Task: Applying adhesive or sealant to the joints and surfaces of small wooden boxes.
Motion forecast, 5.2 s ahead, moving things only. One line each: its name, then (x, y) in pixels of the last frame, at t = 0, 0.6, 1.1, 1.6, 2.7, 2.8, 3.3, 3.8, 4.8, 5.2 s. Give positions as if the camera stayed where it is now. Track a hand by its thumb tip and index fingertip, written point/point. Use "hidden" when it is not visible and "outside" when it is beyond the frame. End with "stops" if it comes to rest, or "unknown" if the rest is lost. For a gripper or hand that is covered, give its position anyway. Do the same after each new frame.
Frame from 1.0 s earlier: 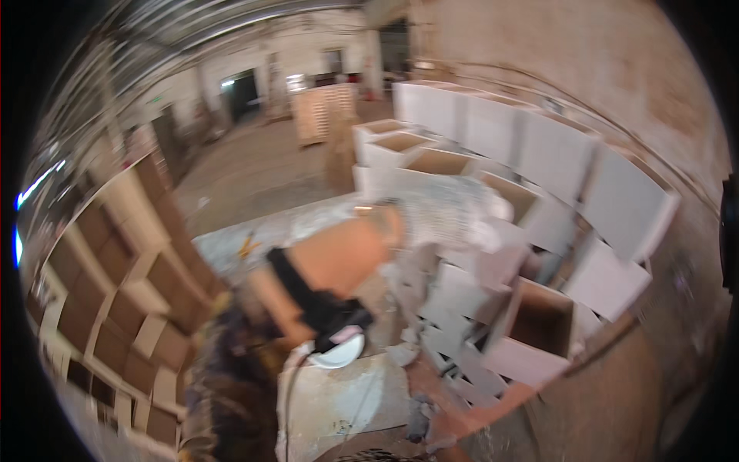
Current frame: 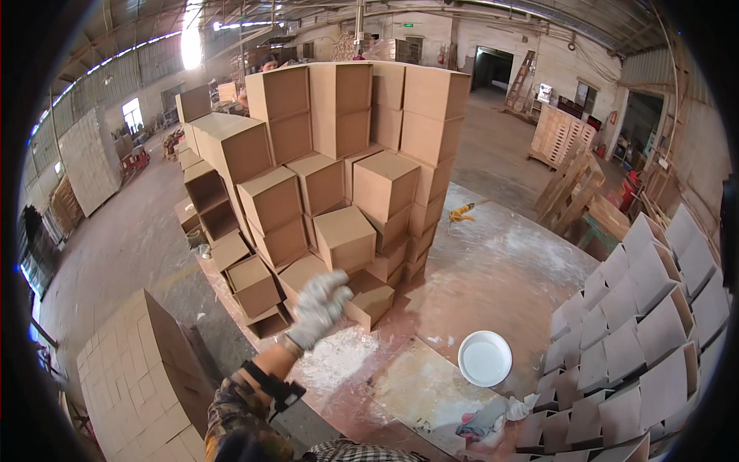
small brown wooden box: (345, 238) (370, 242) (364, 270) (415, 375) (410, 384) (411, 385) (411, 384) (403, 380) (401, 389) (395, 388)
gray rag: (485, 419) (485, 419) (485, 419) (485, 419) (499, 366) (498, 361) (495, 362) (496, 363) (468, 368) (408, 368)
left hand: (350, 295)/(343, 281) (354, 246)/(331, 220) (357, 264)/(349, 259) (380, 379)/(381, 381) (391, 395)/(392, 391) (390, 396)/(390, 392) (391, 397)/(389, 389) (383, 384)/(384, 373) (368, 380)/(380, 379) (369, 380)/(381, 377)
right hand: (496, 417)/(479, 413) (476, 425)/(454, 422) (462, 419)/(443, 419) (467, 427)/(454, 423) (495, 377)/(496, 372) (494, 371)/(496, 368) (492, 366)/(494, 368) (497, 366)/(502, 368) (476, 385)/(472, 373) (425, 386)/(423, 376)

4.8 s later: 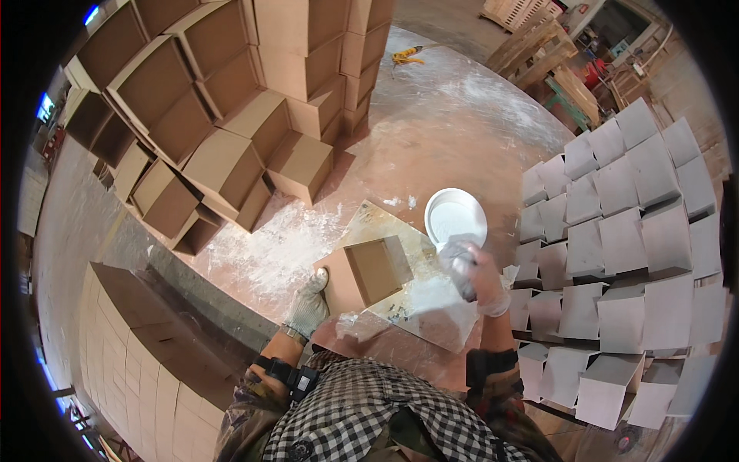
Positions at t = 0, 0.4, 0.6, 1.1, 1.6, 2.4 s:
gray rag: (458, 263) (370, 266) (365, 285) (373, 268) (359, 257) (342, 273)
right hand: (454, 265)/(447, 248) (390, 268)/(385, 255) (396, 298)/(386, 287) (394, 271)/(395, 258) (376, 259)/(373, 249) (374, 280)/(363, 272)

